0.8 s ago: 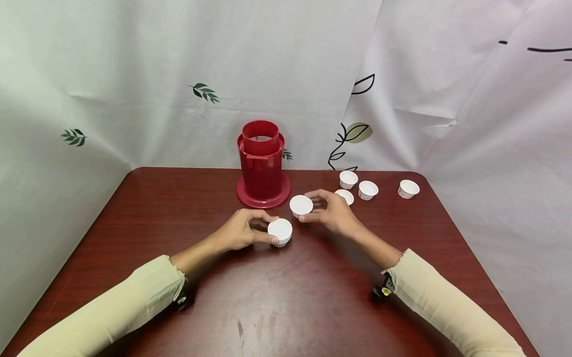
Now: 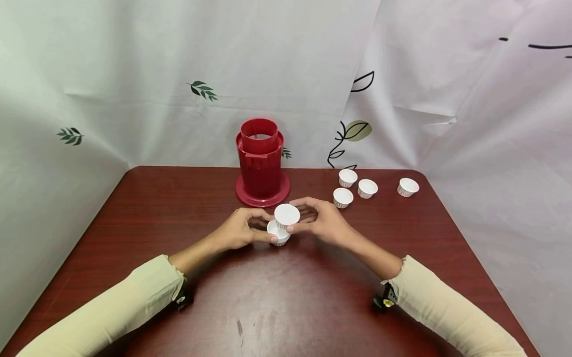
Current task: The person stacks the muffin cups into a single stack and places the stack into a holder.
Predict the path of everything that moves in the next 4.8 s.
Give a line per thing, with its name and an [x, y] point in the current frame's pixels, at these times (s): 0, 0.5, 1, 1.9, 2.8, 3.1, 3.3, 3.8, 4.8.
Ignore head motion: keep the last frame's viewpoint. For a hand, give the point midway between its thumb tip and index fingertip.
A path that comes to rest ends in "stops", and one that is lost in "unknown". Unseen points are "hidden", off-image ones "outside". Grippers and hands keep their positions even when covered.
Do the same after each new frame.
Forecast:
white paper muffin cup: [287, 216] [281, 224] [281, 227] stops
right hand: [284, 220] [278, 227] [279, 229] [280, 233] [279, 232] [280, 232] [281, 232] [296, 219] [324, 199]

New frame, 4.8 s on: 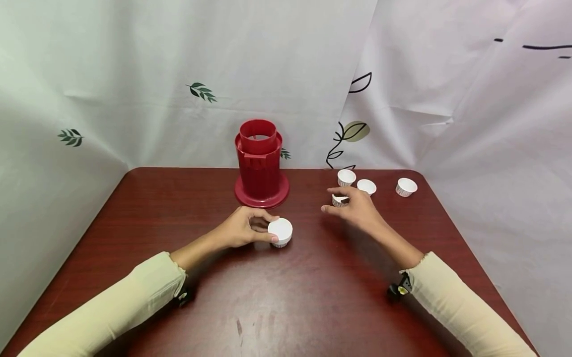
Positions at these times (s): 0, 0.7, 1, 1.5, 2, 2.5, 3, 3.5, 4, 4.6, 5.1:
white paper muffin cup: [340, 199] [341, 197] [341, 197] [341, 197] [341, 197] [340, 195] [337, 196] [331, 196] [321, 201] [303, 210] [288, 218]
right hand: [323, 199] [336, 193] [337, 194] [337, 202] [337, 200] [336, 194] [332, 194] [326, 198] [317, 200] [298, 211] [282, 220]

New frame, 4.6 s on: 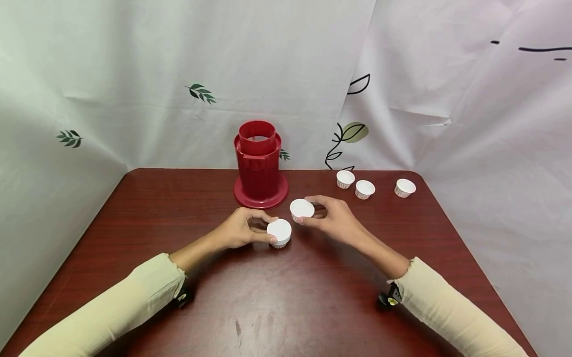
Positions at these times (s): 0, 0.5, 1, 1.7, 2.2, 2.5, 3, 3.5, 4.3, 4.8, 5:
white paper muffin cup: [302, 210] [287, 219] [280, 226] stops
right hand: [297, 212] [281, 221] [276, 228] [278, 233] [278, 236] [279, 235] [279, 234] [292, 220] [315, 203] [328, 195] [333, 191]

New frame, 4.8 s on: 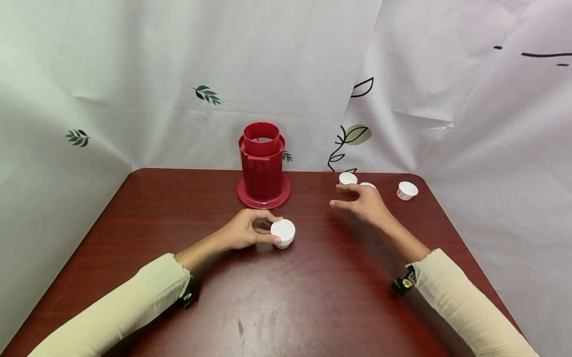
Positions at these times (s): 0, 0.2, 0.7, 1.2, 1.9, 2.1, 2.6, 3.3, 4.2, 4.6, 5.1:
white paper muffin cup: [369, 185] [369, 185] [369, 185] [369, 185] [367, 191] [367, 191] [370, 191] [367, 185] [329, 196] [309, 208] [289, 219]
right hand: [331, 196] [336, 193] [353, 185] [364, 186] [364, 189] [363, 189] [366, 188] [361, 184] [323, 194] [303, 207] [282, 220]

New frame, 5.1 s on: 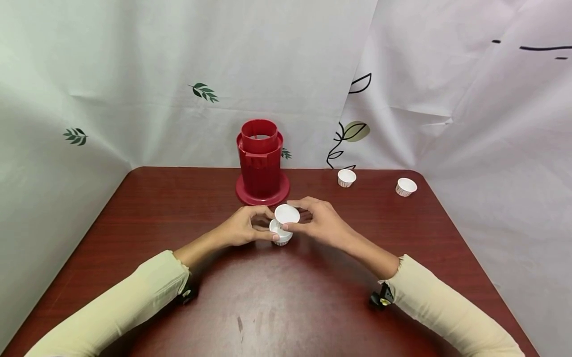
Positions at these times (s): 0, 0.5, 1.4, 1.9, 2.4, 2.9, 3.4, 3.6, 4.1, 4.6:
right hand: [280, 217] [275, 221] [280, 228] [280, 228] [280, 227] [290, 220] [318, 204] [326, 200] [348, 191] [368, 181]

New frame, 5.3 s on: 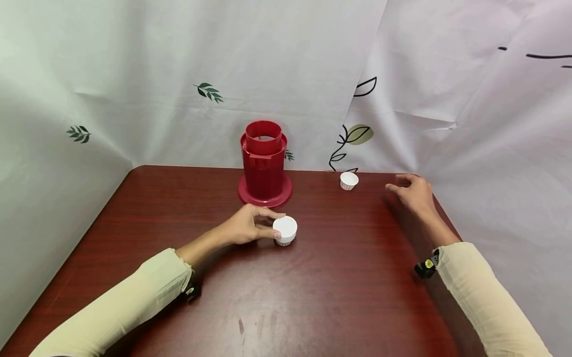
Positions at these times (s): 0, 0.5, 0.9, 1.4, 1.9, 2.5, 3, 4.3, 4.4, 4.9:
white paper muffin cup: [411, 191] [411, 191] [408, 191] [409, 191] [404, 190] [390, 187] [378, 185] [333, 196] [330, 197] [309, 207]
right hand: [391, 180] [405, 181] [410, 185] [408, 188] [403, 187] [387, 186] [371, 184] [328, 196] [324, 198] [300, 208]

